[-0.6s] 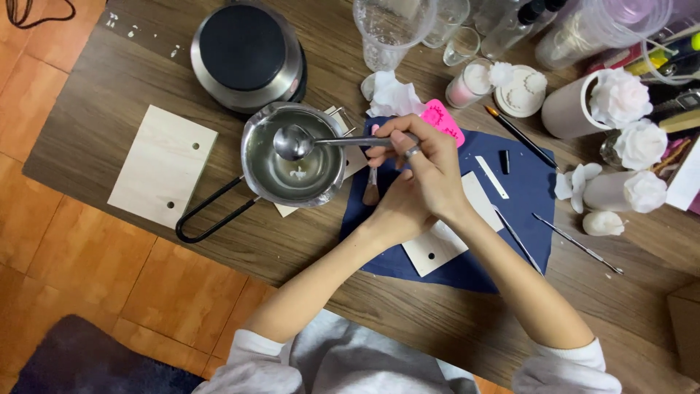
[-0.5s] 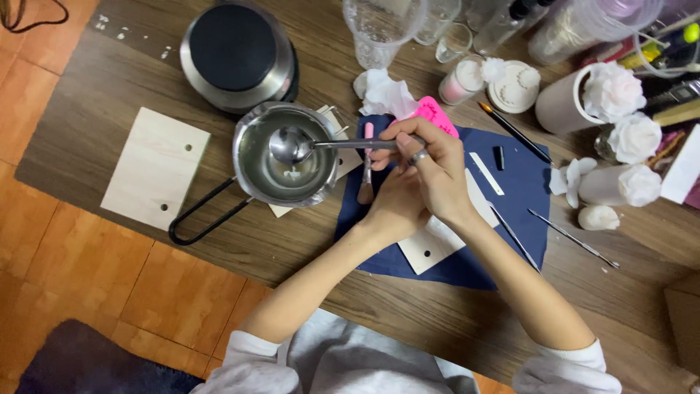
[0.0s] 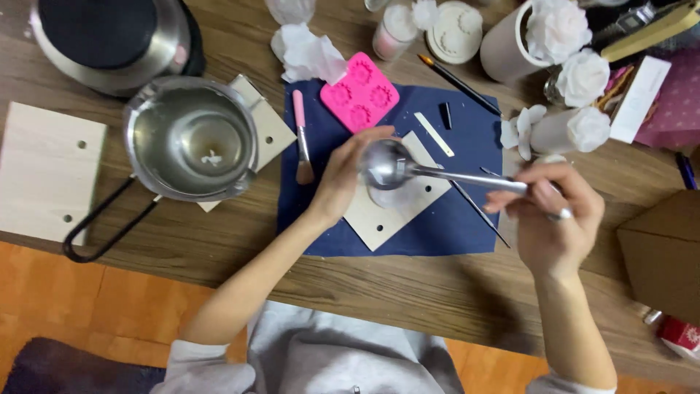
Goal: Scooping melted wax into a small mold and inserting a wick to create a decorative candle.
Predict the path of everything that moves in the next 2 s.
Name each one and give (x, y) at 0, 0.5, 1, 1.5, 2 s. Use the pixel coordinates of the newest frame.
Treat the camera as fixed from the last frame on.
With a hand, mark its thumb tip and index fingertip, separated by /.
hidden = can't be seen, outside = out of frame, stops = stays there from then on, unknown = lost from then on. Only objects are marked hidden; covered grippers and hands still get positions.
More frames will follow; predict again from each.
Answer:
metal spoon: (452, 176) (457, 185) (459, 186) (458, 188) (450, 197)
left hand: (374, 147)/(394, 134) (357, 132)/(394, 125) (363, 134)/(393, 123) (369, 140)/(394, 122) (395, 173)/(398, 122)
right hand: (533, 185)/(516, 179) (508, 200)/(493, 188) (508, 201)/(493, 191) (506, 205)/(491, 196) (490, 222)/(484, 215)

